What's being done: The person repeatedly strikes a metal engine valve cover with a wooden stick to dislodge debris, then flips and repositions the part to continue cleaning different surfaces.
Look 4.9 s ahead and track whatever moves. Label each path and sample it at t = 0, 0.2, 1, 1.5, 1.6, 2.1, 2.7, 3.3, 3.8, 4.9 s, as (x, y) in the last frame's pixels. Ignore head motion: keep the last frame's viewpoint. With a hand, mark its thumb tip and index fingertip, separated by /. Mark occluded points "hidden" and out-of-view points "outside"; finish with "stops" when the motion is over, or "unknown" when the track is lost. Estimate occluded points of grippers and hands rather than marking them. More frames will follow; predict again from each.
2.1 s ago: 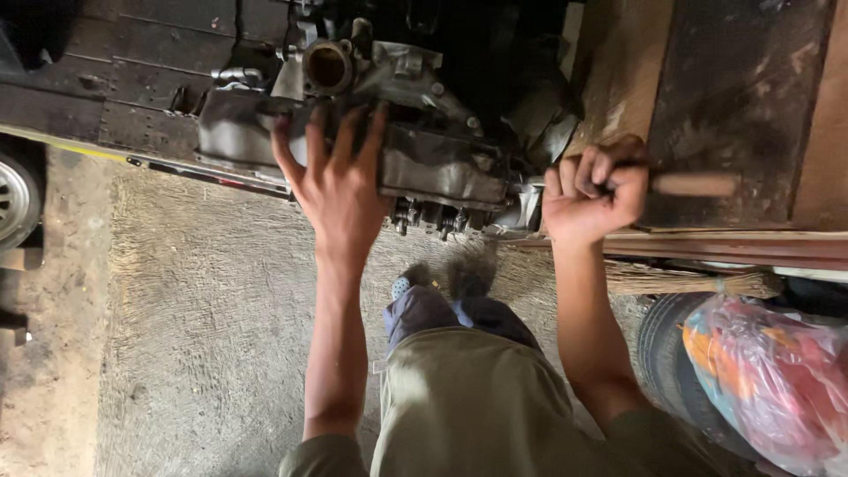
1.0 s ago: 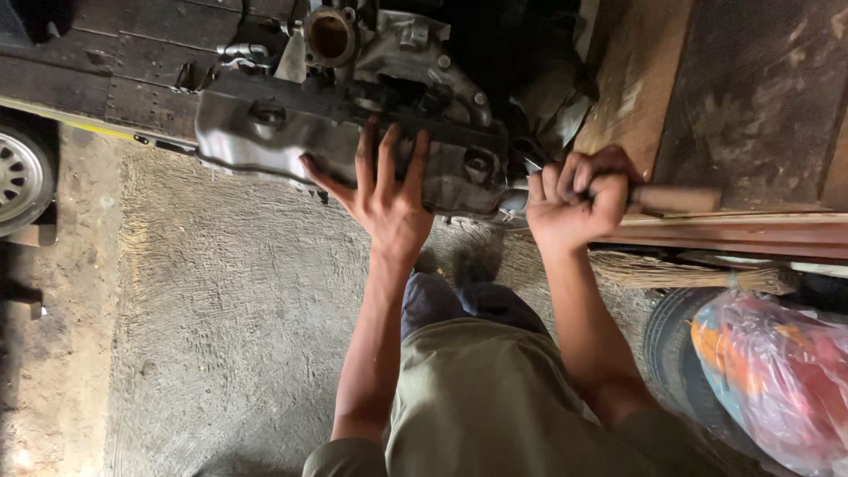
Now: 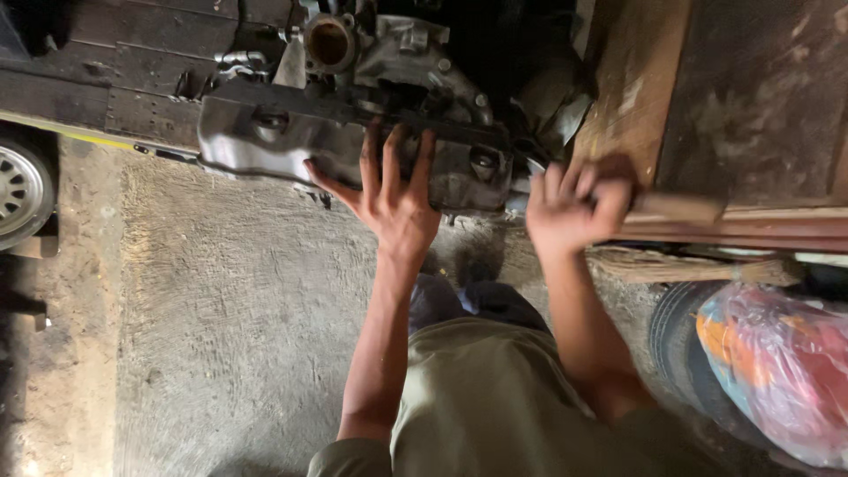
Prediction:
metal Suzuki valve cover on engine head: (354, 143) (355, 142) (366, 143) (371, 138) (370, 138) (372, 141) (370, 143) (374, 143) stops
brush with wooden stick handle: (620, 200) (609, 221) (642, 188) (640, 193) (642, 170) (644, 206) (644, 192) (647, 183) (643, 215) (655, 225)
left hand: (398, 166)/(429, 132) (403, 168)/(430, 131) (422, 156)/(443, 127) (419, 163)/(444, 127) (418, 172)/(442, 130) (421, 158)/(446, 132) (423, 151)/(445, 130) (425, 157)/(447, 132) (426, 148)/(450, 135) (423, 160)/(454, 136)
right hand: (595, 174)/(590, 189) (591, 187)/(590, 193) (632, 158)/(622, 174) (626, 164)/(619, 178) (632, 148)/(618, 165) (631, 180)/(619, 195) (627, 167)/(620, 178) (633, 163)/(621, 178) (627, 187)/(623, 195) (636, 206)/(628, 212)

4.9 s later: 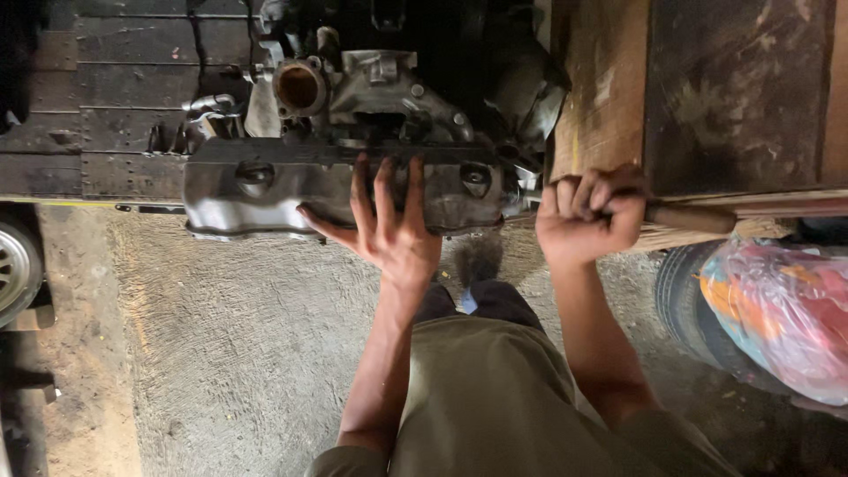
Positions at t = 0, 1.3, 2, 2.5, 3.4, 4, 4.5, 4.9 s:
brush with wooden stick handle: (628, 209) (617, 220) (612, 240) (616, 210) (616, 236) (609, 213) (601, 205) (610, 228)
left hand: (391, 187)/(417, 158) (412, 198)/(423, 157) (401, 196)/(424, 159) (406, 188)/(423, 157) (405, 189)/(427, 153) (404, 198)/(425, 158) (408, 192)/(421, 149) (405, 187)/(426, 151)
right hand: (606, 194)/(600, 202) (597, 206)/(586, 214) (590, 224)/(577, 235) (599, 195)/(590, 201) (589, 220)/(585, 224) (569, 211)/(567, 217) (577, 198)/(575, 203) (575, 223)/(577, 230)

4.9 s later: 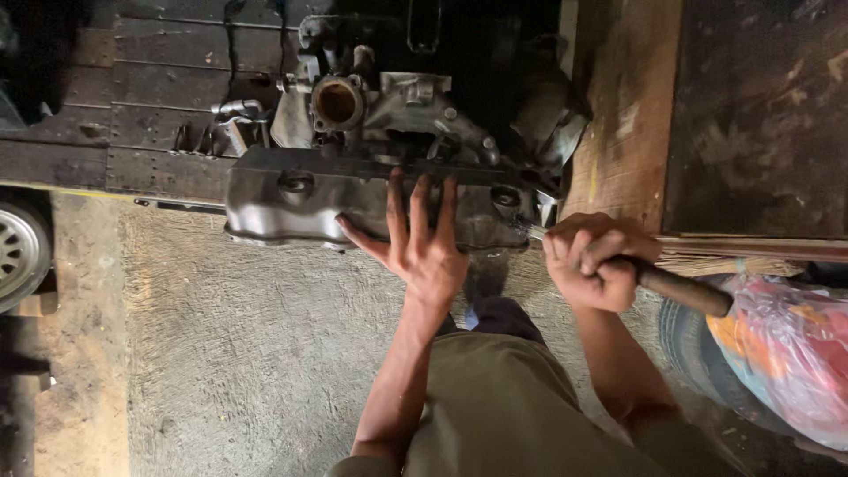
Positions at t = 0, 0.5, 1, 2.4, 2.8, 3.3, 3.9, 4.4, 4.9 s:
metal Suzuki valve cover on engine head: (379, 197) (372, 196) (366, 194) (373, 196) (374, 196) (376, 194) (373, 192) (359, 201) (364, 207)
brush with wooden stick handle: (625, 268) (596, 234) (619, 253) (605, 219) (600, 258) (622, 244) (621, 258) (596, 263) (582, 216)
left hand: (427, 209)/(451, 177) (429, 211)/(443, 178) (423, 188)/(441, 169) (428, 214)/(440, 174) (431, 220)/(444, 177) (430, 222)/(448, 177) (385, 231)/(413, 179) (361, 212)/(331, 182) (341, 234)/(334, 190)
right hand: (591, 259)/(593, 267) (570, 233)/(577, 237) (592, 243)/(596, 246) (581, 213)/(577, 217) (571, 244)/(566, 255) (587, 238)/(582, 251) (588, 257)/(583, 258) (567, 259)/(564, 263) (551, 205)/(547, 209)

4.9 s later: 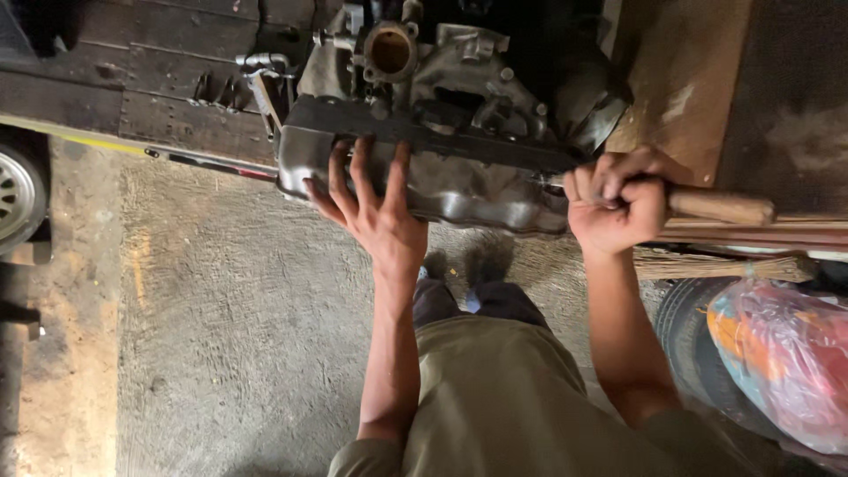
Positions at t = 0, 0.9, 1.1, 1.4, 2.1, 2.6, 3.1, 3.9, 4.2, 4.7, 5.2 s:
metal Suzuki valve cover on engine head: (427, 164) (429, 158) (421, 164) (419, 162) (412, 158) (411, 162) (406, 161) (404, 160) (414, 164) (413, 160) (409, 158)
brush with wooden stick handle: (657, 196) (592, 212) (581, 209) (567, 214) (689, 284) (486, 292) (488, 293) (523, 274) (528, 303) (491, 309) (529, 312)
left hand: (397, 190)/(402, 141) (408, 204)/(352, 194) (397, 229)/(339, 222) (420, 221)/(390, 194) (417, 222)/(395, 196) (421, 221)/(395, 194) (416, 222)/(396, 197) (413, 219)/(394, 201) (428, 223)/(406, 203) (431, 217)/(408, 195) (434, 217)/(406, 180)
right hand: (624, 182)/(620, 186) (581, 192)/(575, 183) (560, 206)/(555, 191) (545, 215)/(560, 191) (716, 277)/(669, 245) (483, 284)/(472, 272) (495, 278)/(480, 268) (515, 266)/(502, 259) (515, 288)/(508, 275) (503, 307)/(486, 285) (529, 304)/(517, 287)

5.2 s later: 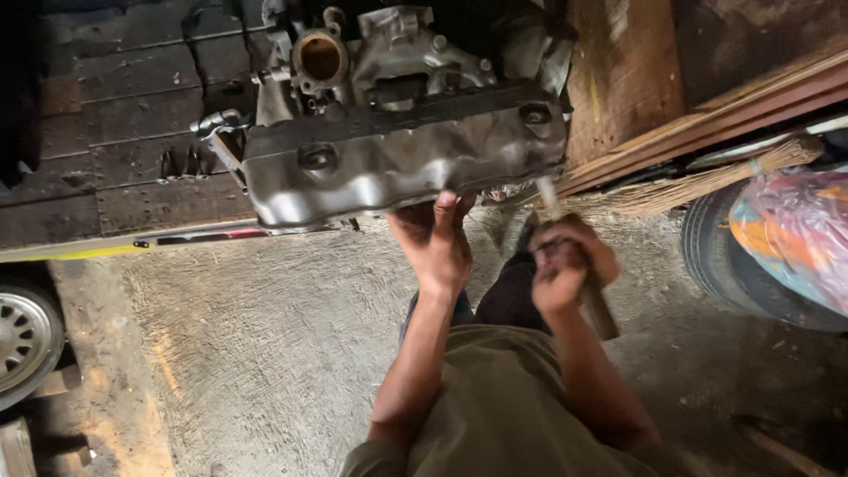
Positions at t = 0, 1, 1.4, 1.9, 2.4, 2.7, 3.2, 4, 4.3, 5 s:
metal Suzuki valve cover on engine head: (405, 151) (402, 146) (405, 143) (414, 142) (408, 151) (399, 166) (386, 193) (407, 193) stops
brush with wooden stick handle: (574, 253) (592, 232) (537, 218) (584, 218) (624, 160) (566, 146) (549, 153) (569, 176) (589, 170) (590, 160)
left hand: (449, 198)/(409, 174) (422, 194)/(409, 170) (415, 196)/(421, 175) (417, 194)/(423, 168) (415, 207)/(410, 190) (412, 227)/(398, 212) (395, 244)/(363, 232) (445, 228)/(389, 232) stops
right hand: (572, 245)/(552, 235) (588, 217)/(555, 214) (533, 210)/(511, 211) (564, 194)/(539, 194) (601, 145)/(614, 131) (534, 152)/(554, 128) (506, 172)/(527, 133) (543, 166)/(526, 176) (555, 157)/(537, 171) (571, 148)/(552, 163)

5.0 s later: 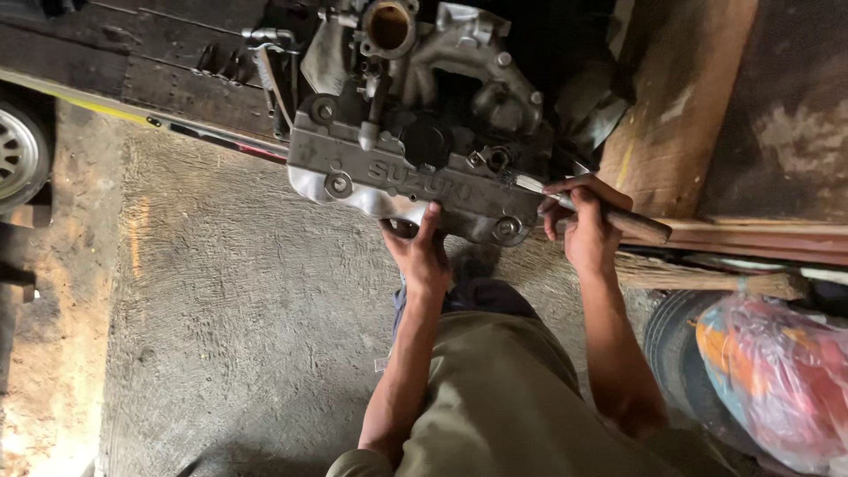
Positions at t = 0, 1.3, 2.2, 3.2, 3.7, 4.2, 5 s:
metal Suzuki valve cover on engine head: (417, 163) (421, 164) (427, 169) (432, 180) (429, 178) (425, 178) (421, 174)
brush with wooden stick handle: (591, 208) (599, 214) (615, 221) (597, 231) (597, 241) (626, 258) (608, 262)
left hand: (434, 211)/(389, 198) (435, 211)/(394, 199) (441, 213)/(394, 206) (445, 221)/(403, 204) (439, 225)/(404, 203) (440, 223)/(403, 199) (439, 234)/(431, 202)
right hand: (579, 188)/(555, 195) (580, 191)/(553, 201) (600, 193)/(572, 199) (594, 212)/(564, 212) (591, 221)/(566, 221) (623, 234)/(598, 232) (614, 240)/(598, 235)

